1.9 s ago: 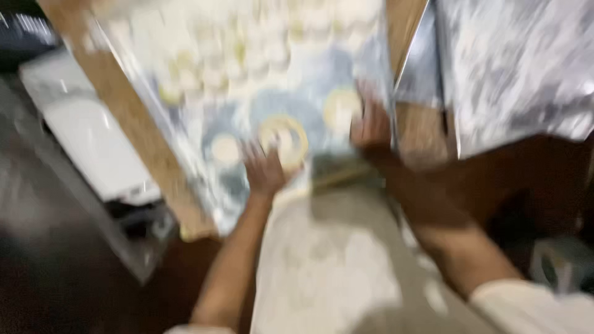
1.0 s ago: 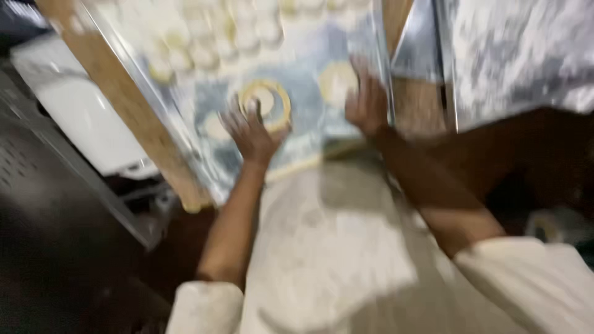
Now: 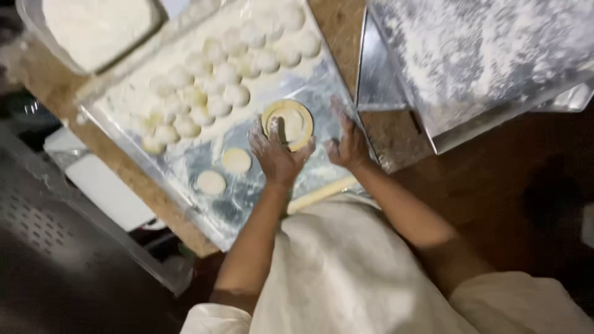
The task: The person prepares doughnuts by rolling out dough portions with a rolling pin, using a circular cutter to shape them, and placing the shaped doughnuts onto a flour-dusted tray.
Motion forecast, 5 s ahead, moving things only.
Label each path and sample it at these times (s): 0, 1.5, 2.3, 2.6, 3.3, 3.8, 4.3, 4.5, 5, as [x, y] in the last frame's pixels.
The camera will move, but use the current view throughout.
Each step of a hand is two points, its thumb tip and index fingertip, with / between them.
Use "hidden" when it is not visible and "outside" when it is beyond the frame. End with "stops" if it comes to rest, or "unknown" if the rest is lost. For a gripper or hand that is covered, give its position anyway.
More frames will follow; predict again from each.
yellow ring cutter: [288, 125] [296, 144] [310, 145] [314, 131] [316, 160] [318, 151] [231, 186] [232, 180] [254, 169]
flat dough round: [291, 124] [293, 146] [312, 154] [316, 138] [318, 171] [321, 155] [291, 125] stops
flat dough round: [237, 161] [237, 161] [237, 161] [237, 161] [237, 161] [237, 161] [239, 162] [243, 158] [264, 146]
left hand: [313, 139]/[277, 116] [315, 167]/[293, 136] [327, 170]/[306, 138] [326, 157]/[308, 127] [333, 189]/[316, 149] [322, 184]/[315, 146] [260, 194]/[215, 188] [260, 193]/[220, 178] [278, 182]/[243, 165]
right hand: [325, 142]/[333, 108] [317, 138]/[332, 108] [313, 150]/[324, 111] [319, 145]/[333, 111] [328, 156]/[335, 125] [351, 185]/[358, 159] [327, 199]/[331, 191] [329, 198]/[336, 190] [330, 196]/[336, 188]

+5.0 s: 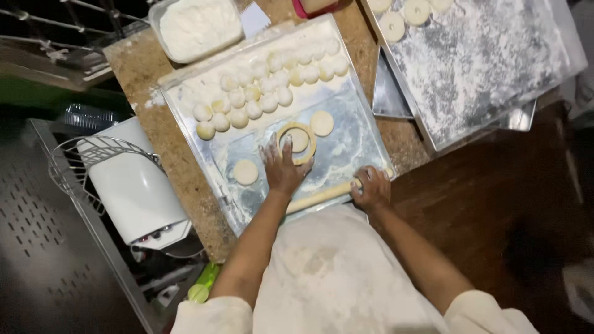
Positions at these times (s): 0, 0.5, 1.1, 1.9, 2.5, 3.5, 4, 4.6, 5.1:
yellow ring cutter: [295, 143] [256, 186] [258, 217] stops
small metal hole cutter: hidden hidden hidden [264, 191] [241, 179] [243, 178] [244, 175] [295, 143] [299, 140]
left hand: [312, 159]/[289, 136] [278, 203]/[247, 186] [226, 207]/[217, 196] [266, 192]/[266, 185] [240, 174]/[243, 171] [244, 172]/[248, 172] [241, 169]/[247, 171] [296, 138]/[300, 140] [303, 136]/[306, 141]
right hand: [351, 183]/[356, 177] [350, 180]/[354, 176] [353, 174]/[354, 174] stops

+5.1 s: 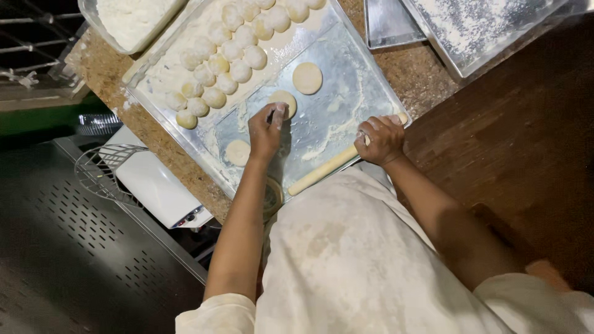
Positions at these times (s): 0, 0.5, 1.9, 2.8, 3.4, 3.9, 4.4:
flat dough round: [307, 78] [307, 78] [307, 78] [331, 84] [340, 87] [340, 91] [363, 39]
flat dough round: [283, 104] [283, 104] [283, 104] [288, 106] [309, 119] [319, 124] [295, 126]
small metal hole cutter: [277, 111] [275, 107] [304, 127] [325, 139] hidden hidden hidden
left hand: [281, 105]/[287, 109] [275, 96]/[285, 98] [310, 116]/[310, 115] [295, 116]/[276, 106] [306, 124]/[299, 125] [327, 128]/[319, 115] [302, 127]/[291, 113]
right hand: [359, 132]/[365, 135] [359, 132]/[366, 135] [355, 121]/[356, 117] [330, 102]/[325, 95] [347, 86]/[328, 72] [348, 90]/[325, 77] [379, 20]/[347, 20]

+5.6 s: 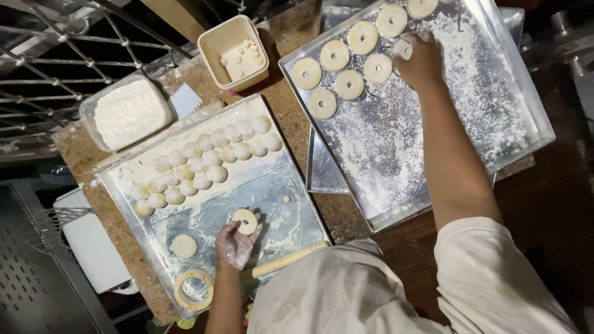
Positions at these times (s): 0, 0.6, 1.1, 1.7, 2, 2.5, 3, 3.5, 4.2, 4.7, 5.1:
flat dough round: [244, 222] [250, 228] [257, 227] [393, 78] [437, 21] [436, 24] [438, 33] stops
flat dough round: [184, 246] [184, 246] [184, 246] [184, 246] [184, 246] [184, 246] [183, 247] [204, 248] [235, 242] [239, 246] [243, 245]
small dough scraps: [286, 199] [286, 199] [286, 199] [286, 199] [286, 199] [286, 199] [286, 199] [285, 203] [281, 213] [264, 181] [245, 148]
left hand: [234, 224]/[243, 210] [234, 230]/[245, 214] [242, 227]/[253, 213] [244, 216]/[237, 207] [248, 210]/[241, 198] [235, 220]/[230, 209] [185, 248]/[171, 240] [211, 251]/[199, 251] [234, 246]/[226, 225] [232, 250]/[233, 225] [231, 249]/[237, 228]
right hand: [396, 56]/[404, 36] [262, 220]/[256, 218] [267, 203]/[255, 201] [408, 65]/[395, 61] [442, 14]/[454, 3] [423, 31]/[433, 17] [380, 71]/[384, 49] [291, 215]/[280, 207] [281, 224]/[275, 214] [248, 224]/[248, 225] [237, 146]/[235, 142]

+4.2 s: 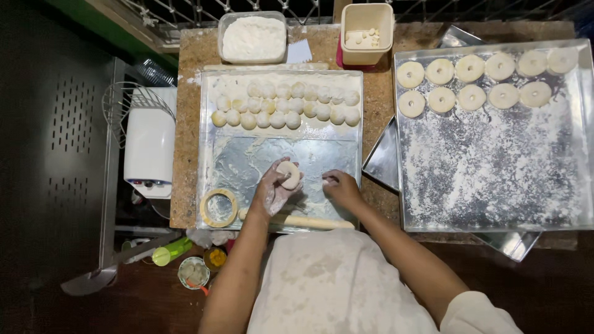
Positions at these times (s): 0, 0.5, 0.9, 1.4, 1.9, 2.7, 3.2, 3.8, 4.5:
flat dough round: [289, 175] [297, 175] [295, 181] [304, 174] [394, 148] [565, 102] [568, 92] [561, 92] [561, 92]
small dough scraps: [327, 182] [334, 142] [342, 103] hidden hidden hidden hidden hidden hidden
floured dough ball: hidden hidden hidden hidden hidden hidden hidden [269, 86] [243, 86]
floured dough ball: hidden hidden hidden hidden hidden hidden hidden [285, 86] [265, 86]
left hand: [288, 178]/[287, 159] [293, 173]/[300, 158] [286, 177]/[295, 166] [296, 169]/[301, 159] [306, 161]/[300, 151] [311, 161]/[308, 152] [310, 161]/[307, 150] [262, 124]/[255, 115] [244, 87]/[235, 77]
right hand: [326, 188]/[324, 178] [302, 171]/[299, 173] [345, 92]/[342, 90] [345, 118]/[343, 118] [384, 159]/[382, 136] [552, 106]/[586, 101] [562, 104]/[580, 88] [355, 126]/[350, 114] [261, 92]/[265, 84]

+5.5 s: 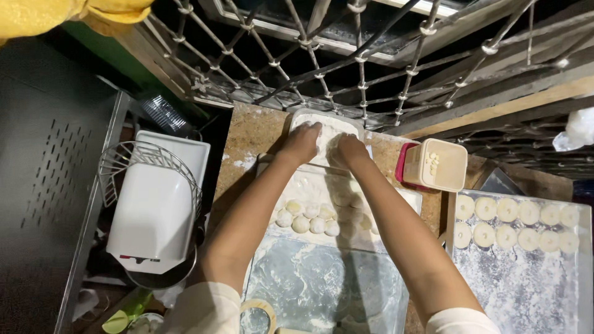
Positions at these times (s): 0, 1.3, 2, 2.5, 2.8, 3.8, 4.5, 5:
floured dough ball: [317, 136] [316, 271] [316, 271] [316, 271] [316, 271] [316, 271] [318, 279] [321, 285]
floured dough ball: [336, 145] [344, 273] [344, 273] [344, 273] [344, 273] [348, 272] [355, 273] hidden
floured dough ball: hidden [349, 202] [344, 194] [341, 197] [344, 147] [316, 240] [301, 296] [298, 290]
left hand: [316, 146]/[318, 131] [351, 210]/[344, 197] [347, 195]/[348, 191] [348, 191]/[350, 183] [343, 155]/[343, 142] [320, 238]/[315, 229] [296, 292]/[302, 274] [291, 293]/[299, 271]
right hand: [341, 145]/[344, 140] [366, 270]/[378, 257] [364, 266]/[376, 256] [363, 266]/[375, 256] [364, 265]/[375, 258] [343, 281]/[344, 265] [320, 290]/[317, 283] [329, 290]/[332, 269]

